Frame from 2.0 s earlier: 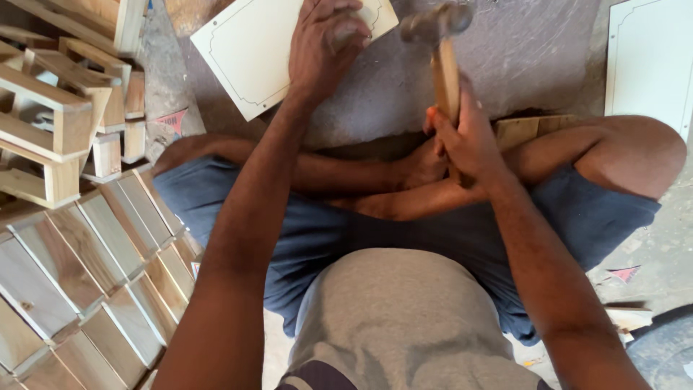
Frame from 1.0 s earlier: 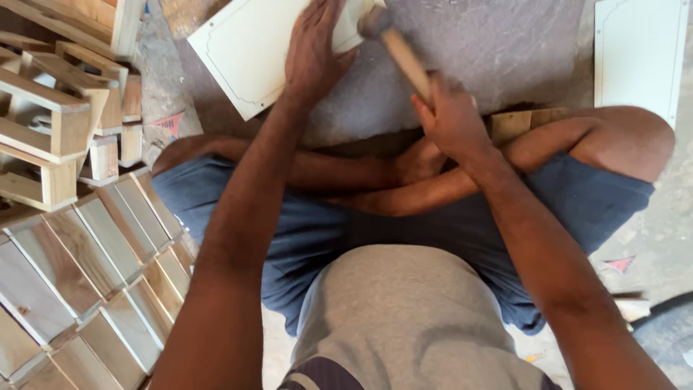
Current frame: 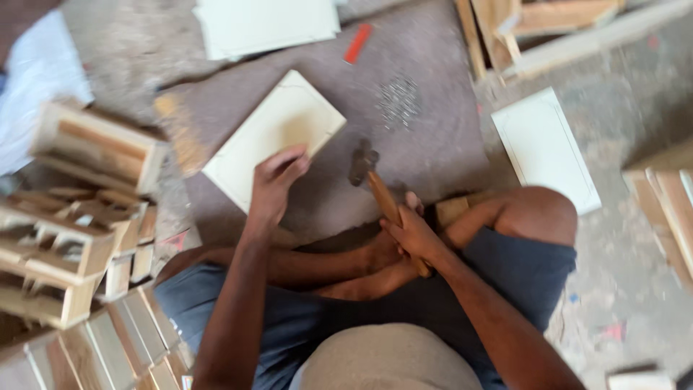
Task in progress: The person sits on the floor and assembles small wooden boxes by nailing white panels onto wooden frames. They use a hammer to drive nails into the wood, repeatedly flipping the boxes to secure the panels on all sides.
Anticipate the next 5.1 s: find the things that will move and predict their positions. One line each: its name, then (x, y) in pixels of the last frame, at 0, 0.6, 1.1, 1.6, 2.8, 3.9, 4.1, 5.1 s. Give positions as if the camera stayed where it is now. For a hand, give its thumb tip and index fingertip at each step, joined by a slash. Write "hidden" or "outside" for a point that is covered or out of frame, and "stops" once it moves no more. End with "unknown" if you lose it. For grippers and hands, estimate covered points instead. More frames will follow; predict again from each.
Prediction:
wooden-handled hammer: (383, 199) (359, 214) (299, 205) (363, 235) (374, 229) (398, 262) stops
wooden box with white panel: (273, 141) (273, 141) (274, 140) (282, 153) (260, 151) (432, 325) (434, 347) outside
left hand: (302, 162)/(303, 153) (262, 188)/(258, 187) (267, 189)/(265, 186) (270, 195)/(238, 161) (281, 166)/(241, 127) (382, 275)/(391, 278) (380, 279)/(390, 285) (330, 208)/(325, 185)
right hand: (382, 223)/(394, 224) (366, 231)/(374, 226) (315, 224)/(319, 206) (337, 256)/(332, 218) (383, 248)/(390, 243) (412, 269)/(414, 212) (407, 267)/(409, 214) (629, 238)/(669, 211)

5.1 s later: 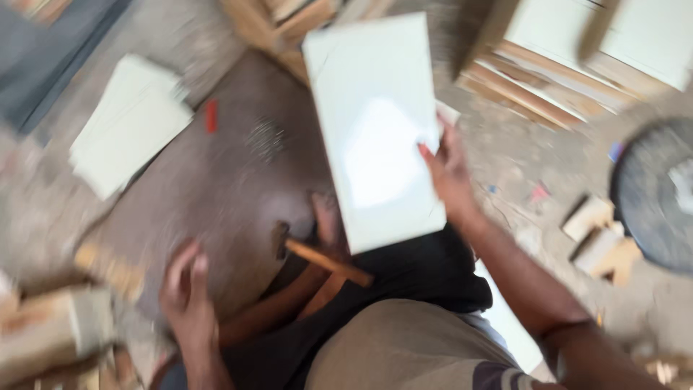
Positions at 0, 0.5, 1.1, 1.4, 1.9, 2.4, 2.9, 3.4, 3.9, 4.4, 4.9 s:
wooden box with white panel: (376, 132) (545, 85) (657, 54) (657, 54) hidden hidden hidden hidden hidden hidden hidden
open wooden box frame: (54, 330) (54, 330) (54, 330) (54, 330) (54, 330) (54, 330) (54, 330) (108, 293) (191, 249) (208, 242) (218, 233)
left hand: (202, 254)/(195, 240) (214, 292)/(206, 281) (223, 298)/(213, 290) (228, 291)/(219, 282) (250, 296)/(243, 285) (252, 288)/(245, 278) (170, 301)/(150, 288) (172, 272)/(166, 279) (204, 235)/(211, 231) (178, 296)/(168, 302) (203, 284)/(188, 286)

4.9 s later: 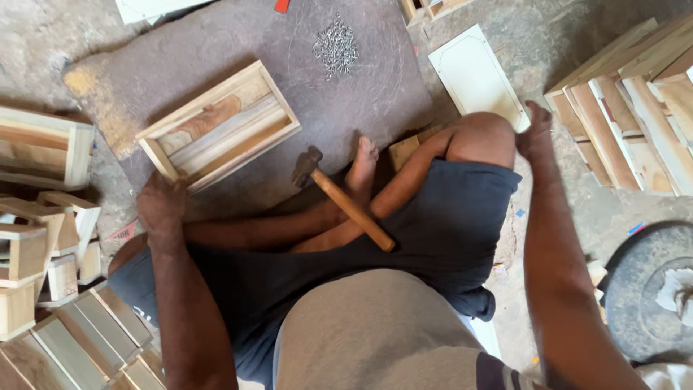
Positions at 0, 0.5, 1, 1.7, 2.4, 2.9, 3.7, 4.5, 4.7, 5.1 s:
open wooden box frame: (219, 127) (213, 124) (206, 142) stops
white panel with black back: (476, 78) (487, 72) (580, 113) (210, 140) (202, 130) (204, 132) (206, 134) (203, 139) (202, 141) (201, 151)
left hand: (182, 179)/(162, 174) (179, 173)/(160, 173) (153, 191)/(152, 172) (189, 197)/(162, 176) (176, 205)/(161, 180) (187, 203)/(162, 185) (242, 90)/(230, 74) (306, 69)/(307, 70) (287, 88)/(288, 79) (226, 94)/(228, 88)
right hand: (500, 123)/(525, 98) (501, 128)/(516, 101) (563, 211)/(532, 149) (275, 151)/(252, 115) (276, 139)/(270, 119) (267, 145)/(264, 126) (286, 147)/(278, 131) (284, 139)/(283, 132) (280, 138)/(276, 123) (275, 147)/(265, 130)

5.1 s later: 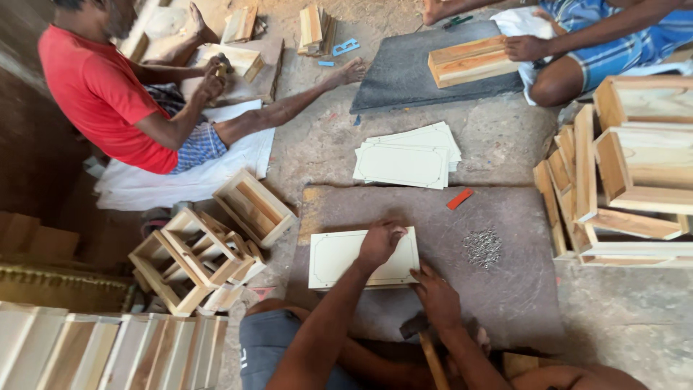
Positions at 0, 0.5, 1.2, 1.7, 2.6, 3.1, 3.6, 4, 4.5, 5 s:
wooden-handled hammer: (431, 358) (431, 358) (431, 358) (440, 365) (501, 319) (475, 308) (447, 328) (450, 336) stops
open wooden box frame: (363, 262) (363, 262) (363, 262) (363, 262) (363, 262) (362, 258) (378, 258) (386, 256) (386, 248) (386, 248)
white panel with black back: (363, 258) (361, 255) (365, 247) (363, 254) (363, 254) (363, 255) (378, 255) (385, 253) (384, 245) (384, 245)
left hand: (401, 234)/(404, 232) (402, 237)/(405, 234) (395, 267)/(396, 264) (403, 279)/(402, 274) (398, 280)/(401, 245) (390, 286)/(393, 242) (357, 292)/(357, 237) (363, 290)/(363, 232) (469, 254)/(469, 251) (375, 263)/(377, 260)
right hand: (412, 285)/(411, 270) (410, 290)/(410, 275) (414, 282)/(415, 267) (425, 324)/(437, 310) (459, 338)/(467, 316) (463, 346)/(469, 343) (446, 358)/(455, 362) (443, 359)/(457, 366) (447, 360)/(459, 366) (447, 357)/(452, 357)

